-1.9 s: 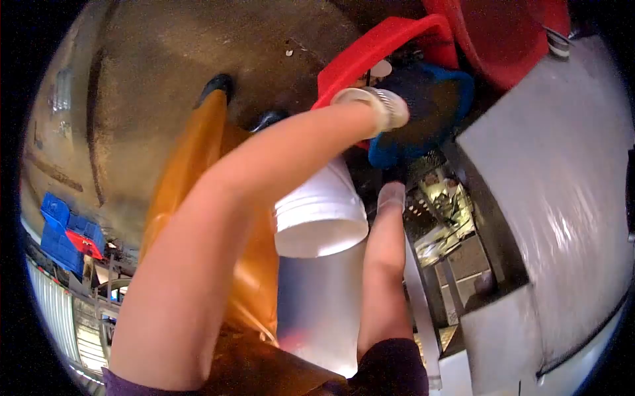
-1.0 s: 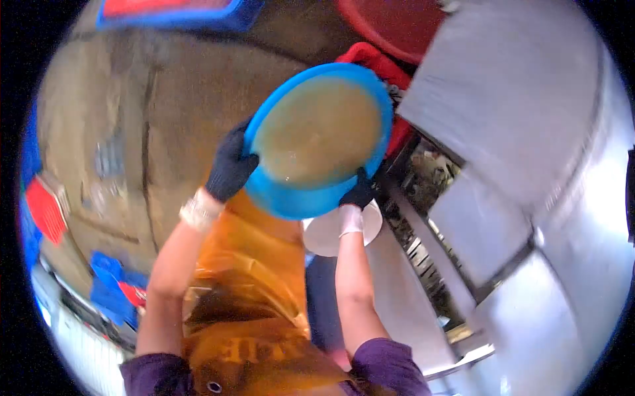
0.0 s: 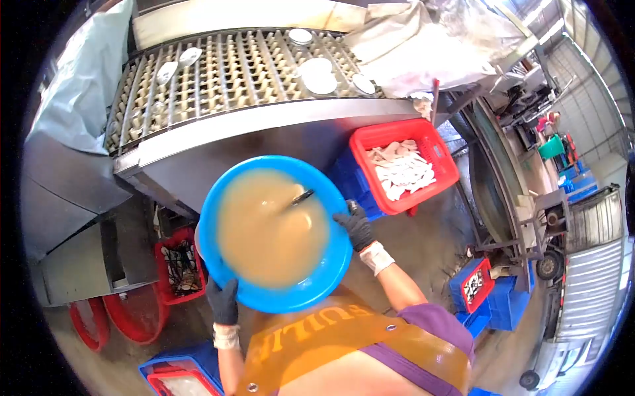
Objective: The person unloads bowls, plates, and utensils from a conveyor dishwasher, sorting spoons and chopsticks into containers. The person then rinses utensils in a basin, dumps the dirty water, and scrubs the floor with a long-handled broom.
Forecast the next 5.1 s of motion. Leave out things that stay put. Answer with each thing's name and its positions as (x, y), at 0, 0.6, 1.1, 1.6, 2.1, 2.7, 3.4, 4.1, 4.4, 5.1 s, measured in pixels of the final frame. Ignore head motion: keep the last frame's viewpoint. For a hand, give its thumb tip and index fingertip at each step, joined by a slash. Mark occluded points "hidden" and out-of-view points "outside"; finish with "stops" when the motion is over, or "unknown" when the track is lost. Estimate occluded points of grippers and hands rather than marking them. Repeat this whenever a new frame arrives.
blue plastic basin: (275, 234) (412, 165) (419, 113) (422, 110) (422, 105) (429, 105) (432, 105) (440, 119) (430, 135) (339, 214)
bunch of white spoons and black chopsticks: (296, 201) (426, 187) (425, 143) (419, 133) (422, 131) (427, 124) (427, 118) (416, 123) (395, 139) (314, 231)
left hand: (235, 283)/(226, 265) (374, 152)/(373, 145) (383, 99)/(374, 110) (404, 102)/(401, 89) (409, 104)/(406, 92) (412, 107)/(408, 93) (416, 110)/(412, 92) (418, 104)/(411, 94) (408, 130)/(396, 120) (329, 258)/(311, 261)
right hand: (334, 220)/(335, 213) (458, 179)/(460, 175) (462, 118)/(463, 121) (454, 82)/(453, 86) (446, 70)/(445, 74) (449, 68)/(448, 70) (453, 70)/(451, 72) (475, 116)/(474, 117) (466, 131)/(464, 127) (344, 167)/(338, 167)

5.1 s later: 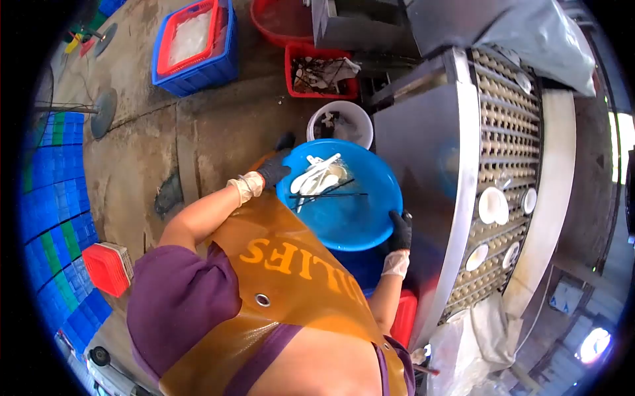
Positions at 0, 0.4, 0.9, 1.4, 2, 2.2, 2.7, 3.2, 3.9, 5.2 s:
blue plastic basin: (339, 195) (317, 113) (309, 96) outside outside stops
bunch of white spoons and black chopsticks: (319, 178) (305, 129) (314, 89) (314, 89) (314, 89) (314, 89) hidden hidden hidden hidden
white bowl with blue pattern: (488, 205) (488, 205) (488, 205) (488, 205) (488, 200) (519, 190) (497, 185) stops
white bowl with blue pattern: hidden hidden hidden hidden hidden hidden hidden hidden (524, 217) (513, 236)
clear drinking glass: (502, 181) (502, 181) (502, 181) (502, 181) (502, 181) (502, 181) (502, 181) (516, 183) (511, 175) (512, 176)
left hand: (292, 169)/(295, 151) (266, 104)/(272, 99) (260, 89)/(263, 90) (195, 28)/(199, 27) outside (358, 42)/(358, 42) (516, 187)/(528, 187) (508, 185)/(518, 180) (508, 175)/(512, 169) (504, 244)/(511, 241)
right hand: (392, 213)/(392, 207) (368, 101)/(365, 100) (352, 81)/(354, 76) (312, 59)/(313, 52) (491, 210)/(499, 213) (515, 200)/(520, 199) (520, 212)/(526, 211) (526, 202)/(527, 197) (525, 200)/(533, 199) (517, 257)/(516, 258)

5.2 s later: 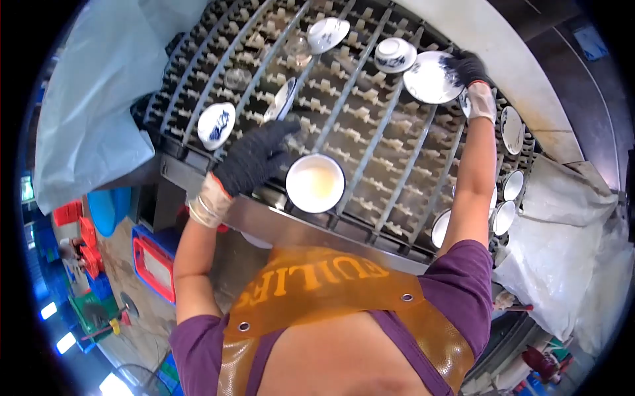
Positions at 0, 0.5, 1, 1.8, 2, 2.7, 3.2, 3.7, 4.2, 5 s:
white bowl with dark rim: (315, 183) (322, 185) (351, 146) stops
white plate with blue pattern: (433, 77) (432, 60) stops
white plate with blue pattern: (466, 102) (466, 102) (466, 102) (466, 102) (466, 102) (466, 102) (480, 106) (453, 92) stops
white plate with blue pattern: (512, 130) (512, 130) (512, 130) (512, 130) (512, 130) (512, 130) (512, 130) (514, 134) (472, 94) (472, 94)
white plate with blue pattern: (482, 202) (482, 202) (482, 202) (482, 202) (482, 202) (474, 197) (476, 157) stops
white bowl with blue pattern: (442, 229) (442, 229) (442, 229) (442, 229) (450, 233) (415, 201) stops
clear drinking glass: (296, 137) (303, 127) (314, 111) (323, 195) (327, 190) stops
clear drinking glass: (279, 153) (279, 153) (279, 153) (279, 153) (292, 152) (296, 156) (342, 192) (395, 192) (391, 193) (385, 195)
left hand: (285, 155)/(297, 128) (311, 133)/(319, 122) (297, 128)/(319, 107) (317, 193)/(317, 176) (285, 167)/(300, 141) (303, 167)/(300, 136) (347, 202)/(350, 165) (404, 201)/(400, 175) (395, 207)/(396, 180) (392, 240)/(392, 233)
right hand: (443, 60)/(450, 58) (329, 174)/(332, 159) (429, 176)/(430, 169) (441, 181)/(443, 173) (448, 215)/(452, 202) (482, 185)/(490, 172) (499, 131)/(500, 131) (500, 101)/(505, 91) (523, 124)/(519, 119) (508, 212)/(511, 204)

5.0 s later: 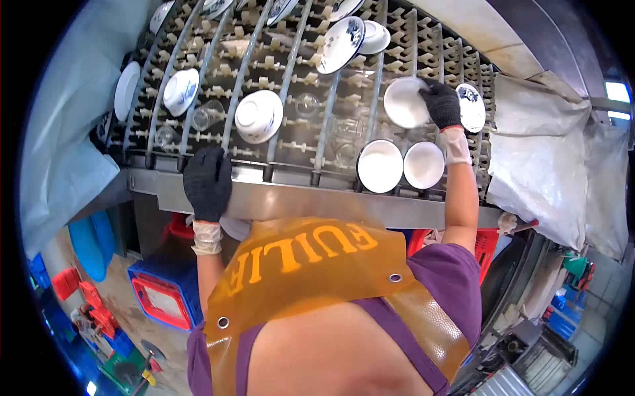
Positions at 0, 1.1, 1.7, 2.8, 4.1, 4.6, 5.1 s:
white bowl with blue pattern: (407, 102) (397, 75) stops
white bowl with dark rim: (380, 165) (380, 143) (382, 128) stops
white bowl with blue pattern: (460, 146) (460, 146) (459, 148) (421, 166) stops
small white bowl: hidden hidden hidden (505, 91) (505, 91) (502, 89) (477, 90)
left hand: (225, 160)/(220, 153) (256, 167)/(252, 159) (280, 170)/(274, 162) (312, 172)/(307, 165) (340, 173)/(336, 166) (349, 175)/(346, 168) (366, 176)/(362, 171)
right hand: (421, 93)/(423, 82) (394, 162)/(395, 141) (451, 167)/(456, 152) (474, 134)/(479, 127) (475, 87)/(485, 84) (493, 84)/(497, 79) (494, 114)/(502, 111)

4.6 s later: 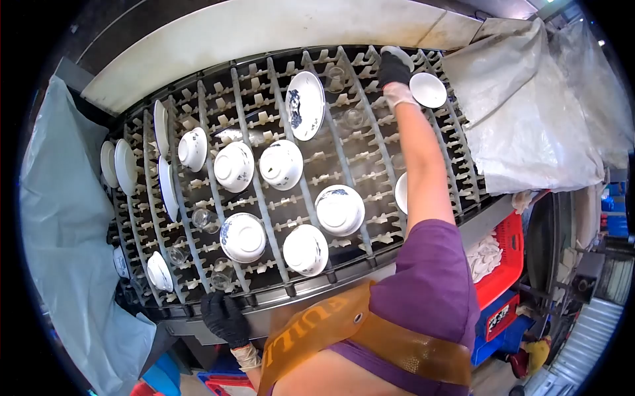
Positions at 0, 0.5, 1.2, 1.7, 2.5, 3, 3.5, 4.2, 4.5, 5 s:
white bowl with blue pattern: (403, 193) (403, 193) (413, 202) (380, 184) stops
small white bowl: (397, 58) (377, 78) stops
small white bowl: (428, 90) (430, 89) (416, 101) stops
white bowl with blue pattern: hidden hidden hidden (504, 212) (504, 212) (480, 177) (447, 188) stops
clear drinking glass: hidden (398, 162) (398, 162) (406, 183) (419, 219) (423, 226) stops
left hand: (227, 301)/(221, 297) (236, 300)/(231, 297) (255, 299)/(247, 296) (269, 301)/(261, 298) (294, 296)/(284, 290) (306, 293)/(297, 289) (315, 289)/(307, 286) (328, 295)/(323, 289) (347, 333)/(335, 334) (394, 350)/(392, 349)
right hand: (380, 61)/(382, 50) (412, 94)/(421, 82) (424, 194)/(420, 181) (410, 180)/(407, 172) (421, 232)/(433, 208) (476, 184)/(478, 176) (467, 204)/(469, 199) (464, 215)/(464, 212) (473, 215)/(474, 208) (482, 201)/(483, 193)

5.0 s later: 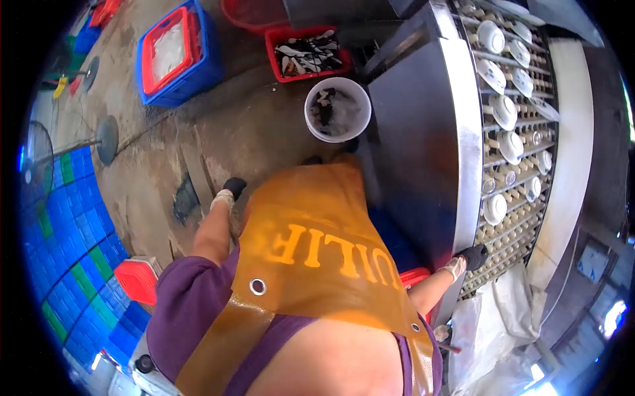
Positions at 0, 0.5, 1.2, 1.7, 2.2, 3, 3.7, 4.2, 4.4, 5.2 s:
long-handled red broom: (446, 346) (446, 346) (446, 346) (446, 346) (446, 346) hidden hidden (285, 330) (209, 324) (293, 235)
left hand: (243, 189)/(243, 187) (279, 165)/(276, 161) (311, 161)/(311, 156) (331, 167)/(331, 164) (354, 220)/(353, 218) (316, 260)/(315, 252) (281, 259)/(282, 252) (248, 286)/(250, 269) (223, 313)/(217, 303) (258, 229)/(254, 212)
right hand: (483, 245)/(482, 247) (487, 248)/(485, 249) (468, 268)/(472, 269) (364, 313)/(364, 311) (367, 346)/(368, 346) (452, 337)/(452, 340) (399, 340)/(399, 342) (303, 300)/(307, 297) (224, 283)/(225, 271) (466, 280)/(472, 281)

